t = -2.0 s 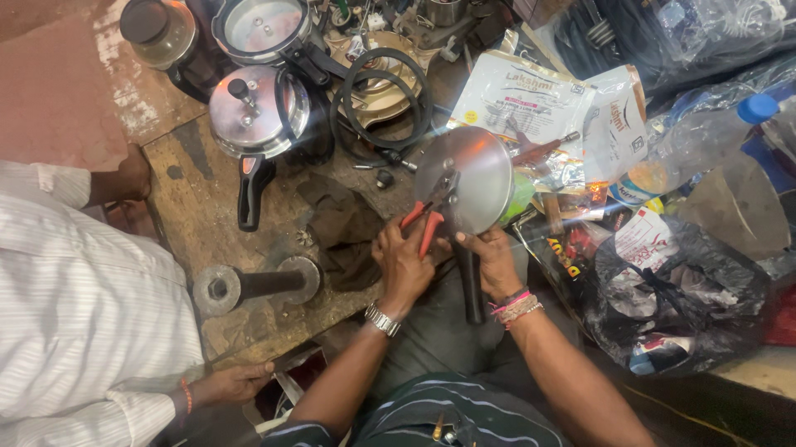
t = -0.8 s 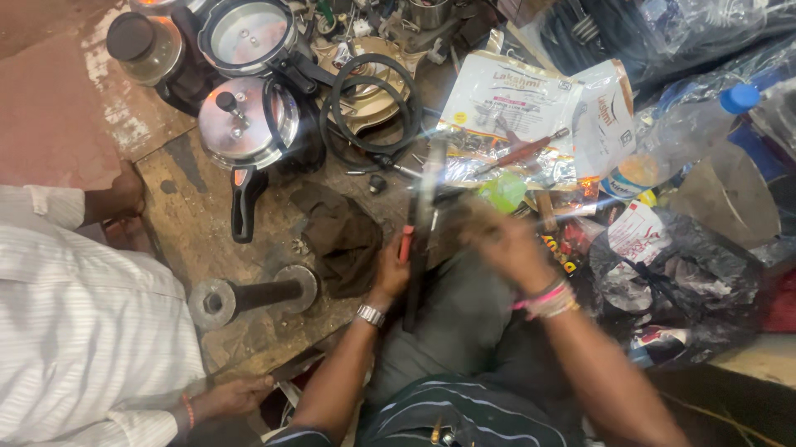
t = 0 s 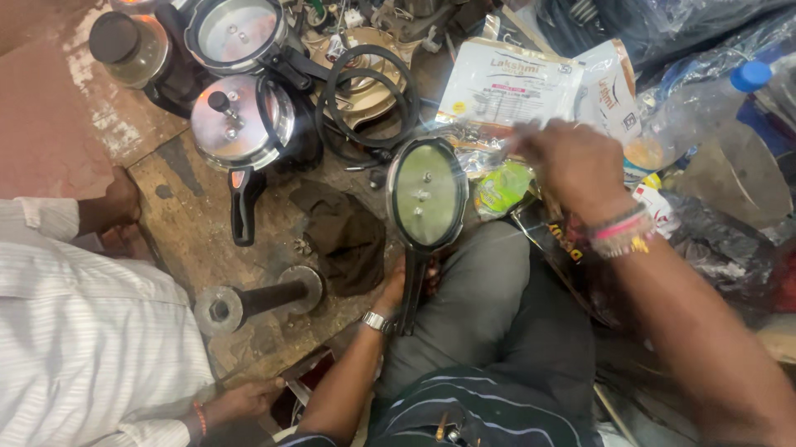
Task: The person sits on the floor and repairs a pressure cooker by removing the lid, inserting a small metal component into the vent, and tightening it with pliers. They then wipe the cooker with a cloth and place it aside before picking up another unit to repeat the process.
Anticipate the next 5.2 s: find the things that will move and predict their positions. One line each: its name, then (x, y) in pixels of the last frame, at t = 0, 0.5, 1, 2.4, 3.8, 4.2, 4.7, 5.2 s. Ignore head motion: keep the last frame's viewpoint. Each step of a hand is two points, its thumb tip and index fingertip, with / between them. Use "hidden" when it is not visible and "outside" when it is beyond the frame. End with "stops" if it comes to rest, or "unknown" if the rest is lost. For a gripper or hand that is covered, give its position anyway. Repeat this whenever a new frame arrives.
steel pressure cooker lid with black handle: (427, 194) (432, 203) (452, 249) (450, 255) (463, 271) (457, 272) (484, 239) (452, 231)
red-handled pliers: (419, 260) (412, 271) (436, 286) (442, 290) (454, 299) (449, 301) (385, 243) (353, 244)
red cross socket wrench: (522, 147) (491, 215) (515, 258) (519, 259) (536, 281) (533, 280) (545, 258) (520, 247)
left hand: (434, 272)/(430, 264) (435, 280)/(435, 275) (444, 305)/(441, 283) (448, 306)/(445, 280) (458, 316)/(450, 284) (455, 318)/(446, 283) (397, 269)/(378, 247) (436, 302)/(420, 267)
right hand: (535, 151)/(523, 134) (514, 221)/(488, 199) (509, 265)/(504, 233) (472, 271)/(475, 254) (499, 261)/(494, 278) (491, 260)/(493, 279) (515, 237)/(512, 251) (483, 232)/(480, 237)

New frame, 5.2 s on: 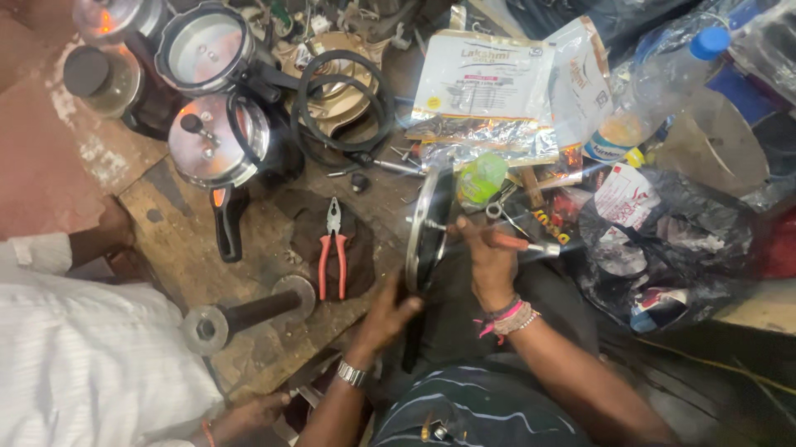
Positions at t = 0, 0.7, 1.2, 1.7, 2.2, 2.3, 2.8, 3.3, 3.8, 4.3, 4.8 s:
steel pressure cooker lid with black handle: (429, 227) (387, 197) (396, 207) (403, 202) stops
red cross socket wrench: (496, 238) (517, 123) (506, 133) stops
small black weight valve: (359, 181) hidden hidden hidden (384, 198) (394, 199) (400, 199) stops
left hand: (422, 298)/(404, 264) (386, 267)/(352, 224) (393, 262)/(370, 228) (359, 196)/(353, 177) (397, 207)/(391, 184) (402, 207)/(400, 185) (407, 205)/(407, 183) (417, 214)/(388, 197) (414, 210)/(397, 197) (410, 216)/(391, 198) (389, 272)/(369, 251)
right hand: (461, 226)/(459, 231) (520, 134)/(529, 106) (519, 152)/(519, 136) (436, 262)/(423, 249) stops

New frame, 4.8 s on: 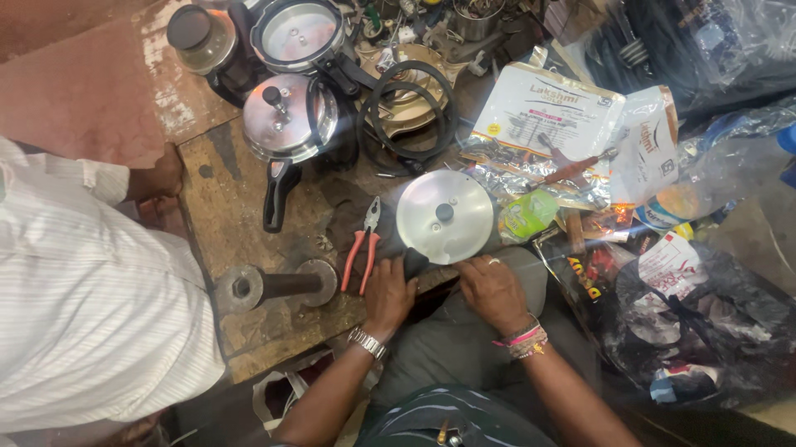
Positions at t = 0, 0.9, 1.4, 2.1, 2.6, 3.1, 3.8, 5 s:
steel pressure cooker lid with black handle: (444, 216) (404, 165) (429, 165) (496, 106) (494, 94) stops
red-handled pliers: (367, 237) (367, 237) (367, 237) (367, 237) (367, 237) (367, 237) (363, 236) (437, 218)
left hand: (415, 281)/(401, 256) (432, 250)/(415, 241) (439, 249)/(418, 240) (483, 168)/(468, 148) (423, 210)/(411, 188) (404, 235)/(400, 224) (372, 256)/(339, 211) (395, 133)/(350, 111)

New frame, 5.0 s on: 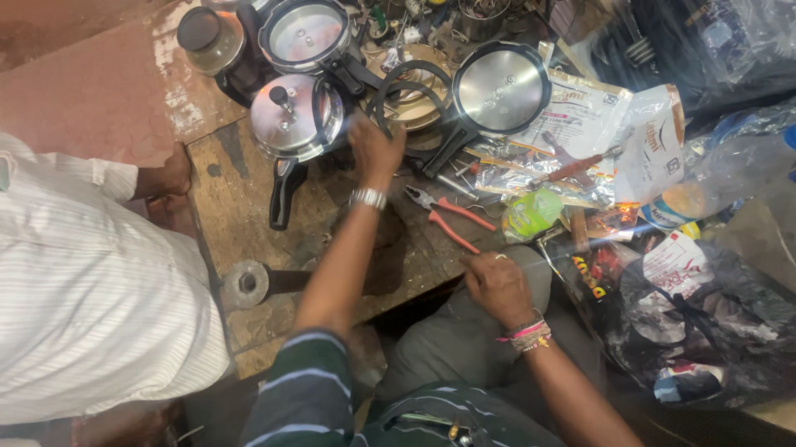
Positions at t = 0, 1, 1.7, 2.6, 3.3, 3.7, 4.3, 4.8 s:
pair of black rubber gasket rings: (409, 112) (416, 160) (337, 100) (284, 108) (273, 114) stops
single black rubber gasket ring: (332, 114) (332, 114) hidden (263, 111) (257, 129) stops
small pressure cooker lid with black gasket: (305, 34) (305, 34) (305, 34) (305, 34) (305, 34) (301, 34) outside outside
left hand: (401, 125)/(356, 103) (396, 136)/(390, 134) (326, 111)/(305, 99) (251, 121)/(224, 126) (337, 112)/(314, 103) (344, 68)/(354, 77) (360, 51)/(367, 56) (449, 42)/(436, 64)

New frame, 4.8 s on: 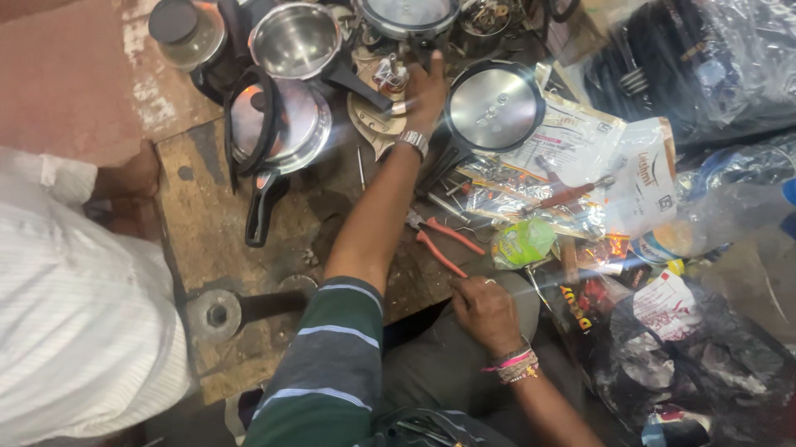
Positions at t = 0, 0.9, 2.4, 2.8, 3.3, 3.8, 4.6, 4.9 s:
small pressure cooker lid with black gasket: (408, 9) (454, 91) stops
small steel cooker pot with black handle: (296, 42) (291, 47) (481, 361) (461, 337) (473, 334) (434, 325) (468, 308) (478, 329)
black-handled screwdriver: (363, 180) (363, 180) (363, 180) (363, 180) (363, 180) (368, 204) (371, 305) (429, 282)
left hand: (439, 53)/(425, 75) (337, 45)/(340, 52) (440, 293)/(423, 237) (448, 290)/(430, 247) (438, 305)/(417, 266) (383, 215)/(370, 211) (427, 306)/(391, 262) (445, 289)/(397, 229)
right hand: (455, 293)/(454, 283) (457, 289)/(455, 279) (444, 236)/(434, 234) (455, 247)/(444, 231) (473, 253)/(472, 243) (412, 337)/(431, 288) (418, 308)/(433, 277) (458, 285)/(478, 259)

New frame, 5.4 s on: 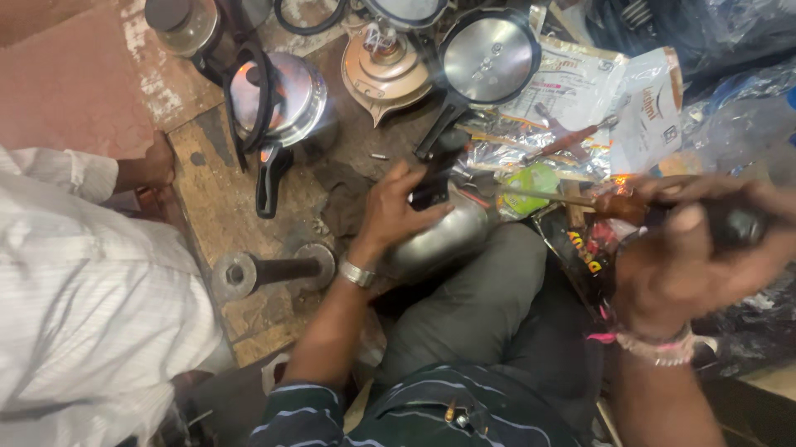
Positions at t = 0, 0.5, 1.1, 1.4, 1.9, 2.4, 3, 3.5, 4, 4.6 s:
black-handled screwdriver: (616, 206) (527, 184) (510, 174) (503, 170) (499, 158) (484, 149) (495, 149) (484, 158) (477, 162) (496, 142)
left hand: (449, 208)/(431, 175) (453, 228)/(444, 183) (454, 228)/(442, 182) (455, 230)/(444, 184) (454, 231)/(440, 182) (453, 228)/(444, 190) (454, 226)/(445, 188) (453, 226)/(441, 190) (454, 230)/(439, 189) (455, 228)/(442, 181)
right hand: (664, 209)/(717, 184) (584, 153)/(545, 162) (578, 138)/(534, 137) (563, 138)/(530, 125) (526, 167)/(492, 184) (485, 130)/(462, 144) (499, 147)/(476, 165) (499, 113)/(478, 124) (522, 137)/(485, 155) (510, 152)/(485, 173)

